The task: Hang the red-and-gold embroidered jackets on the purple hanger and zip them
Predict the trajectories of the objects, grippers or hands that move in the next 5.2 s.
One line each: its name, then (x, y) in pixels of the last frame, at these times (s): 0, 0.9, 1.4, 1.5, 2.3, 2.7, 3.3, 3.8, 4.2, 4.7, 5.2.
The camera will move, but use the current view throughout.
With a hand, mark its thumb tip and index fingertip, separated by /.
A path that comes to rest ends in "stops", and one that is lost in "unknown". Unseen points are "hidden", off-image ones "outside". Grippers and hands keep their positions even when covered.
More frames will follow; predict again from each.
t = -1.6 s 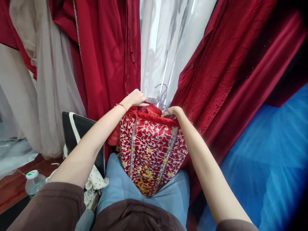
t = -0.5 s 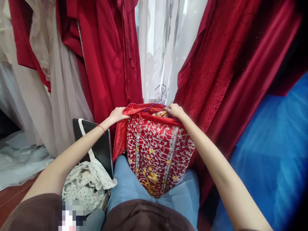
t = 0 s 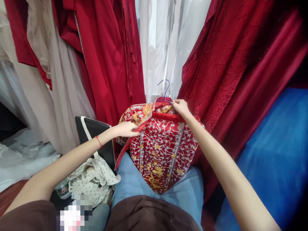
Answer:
red-and-gold embroidered jacket: (139, 118) (142, 135) (143, 136) (142, 135) (168, 122) (173, 124) (172, 125) (169, 134) (167, 134) (161, 137) (158, 134)
left hand: (138, 133)/(132, 134) (173, 101)/(171, 102) (174, 100)/(169, 103) (173, 101)/(168, 104) (170, 112)/(169, 105) (170, 109)/(171, 107) (171, 107)/(171, 104) (169, 101)/(168, 102) (169, 99)/(167, 101) (154, 102)/(154, 98) (144, 102)/(144, 104)
right hand: (171, 102)/(171, 106) (173, 103)/(175, 104) (174, 111)/(178, 108) (175, 113)/(178, 110) (182, 110)/(182, 111) (189, 136)/(188, 135) (185, 132)/(184, 133) (170, 144)/(170, 146) (154, 129)/(153, 131) (162, 123)/(167, 124) (172, 104)/(172, 106)

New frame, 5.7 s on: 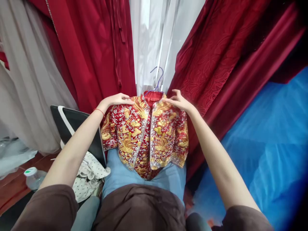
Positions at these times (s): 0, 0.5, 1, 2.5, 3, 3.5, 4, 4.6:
red-and-gold embroidered jacket: (146, 130) (147, 128) (147, 128) (148, 121) (148, 122) (148, 126) (148, 125) (149, 123)
left hand: (133, 104)/(131, 105) (124, 97)/(119, 104) (133, 118)/(125, 112) (134, 153)/(135, 155) (141, 155)/(140, 157) (145, 155)/(142, 158) (145, 155)/(143, 159) (146, 158)/(143, 161)
right hand: (165, 101)/(169, 94) (176, 105)/(180, 110) (167, 126)/(168, 125) (147, 158)/(151, 162) (145, 158)/(152, 166) stops

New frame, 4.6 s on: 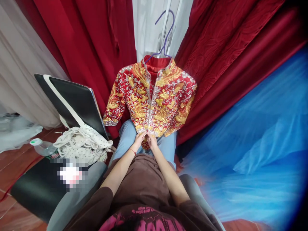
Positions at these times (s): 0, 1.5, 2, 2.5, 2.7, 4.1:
right hand: (147, 132)/(151, 140) (145, 133)/(144, 138) (144, 133)/(145, 139) (146, 130)/(149, 134) (144, 128)/(148, 132) (148, 117)/(147, 122)

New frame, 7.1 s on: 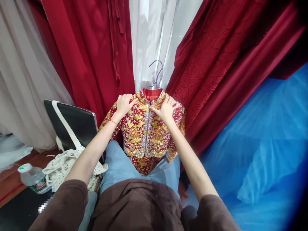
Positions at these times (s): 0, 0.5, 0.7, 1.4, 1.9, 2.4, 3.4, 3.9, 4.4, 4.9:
left hand: (137, 99)/(131, 101) (138, 100)/(132, 102) (137, 99)/(132, 102) (131, 95)/(128, 100) (127, 93)/(124, 97) unknown
right hand: (150, 104)/(166, 94) (151, 106)/(166, 95) (151, 105)/(166, 95) (167, 100)/(168, 101) (168, 99)/(174, 105) (170, 104)/(174, 107) (194, 130)/(191, 128) (184, 111)/(184, 108) (165, 101)/(167, 100) (150, 104)/(151, 108)

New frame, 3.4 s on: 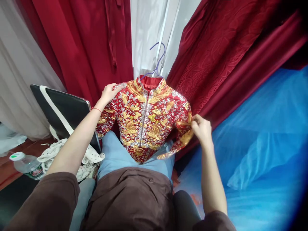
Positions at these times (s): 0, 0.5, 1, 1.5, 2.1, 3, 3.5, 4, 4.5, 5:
left hand: (122, 87)/(117, 91) (124, 89)/(118, 94) (124, 88)/(121, 90) (149, 86)/(142, 84) (144, 86)/(140, 85) (143, 86)/(140, 86) (147, 98)/(142, 88) (141, 136)/(139, 138) (135, 138)/(135, 141) (129, 137)/(130, 141)
right hand: (191, 122)/(188, 120) (184, 102)/(184, 99) (165, 91)/(167, 90) (149, 94)/(149, 98) (150, 101)/(149, 100) (147, 97)/(146, 100) (146, 121)/(145, 124) (142, 138)/(143, 144) (139, 143)/(140, 148) (136, 145)/(138, 149)

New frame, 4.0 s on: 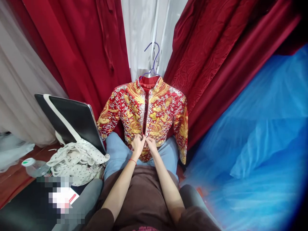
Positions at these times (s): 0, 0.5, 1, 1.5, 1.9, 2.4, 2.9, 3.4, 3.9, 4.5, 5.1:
red-and-gold embroidered jacket: (146, 112) (145, 113) (146, 113) (145, 113) (146, 113) (147, 113) (147, 111) (153, 114) (158, 117) (173, 122) (217, 140)
left hand: (143, 135)/(141, 137) (138, 137)/(138, 140) (131, 137)/(133, 141) (125, 136)/(128, 138) (117, 133)/(121, 135) (122, 133)/(126, 141) (140, 108)/(140, 106) (115, 79)/(112, 81) (133, 83)/(129, 89) (130, 80)/(129, 83) (137, 83)/(134, 83)
right hand: (144, 136)/(146, 142) (142, 142)/(143, 146) (139, 144)/(141, 148) (137, 145)/(138, 148) (139, 147)/(139, 149) (141, 149)/(141, 151) (148, 91)/(156, 78) (154, 86)/(157, 82) (153, 90)/(159, 87) (195, 89)/(195, 91) (256, 96)/(246, 96)

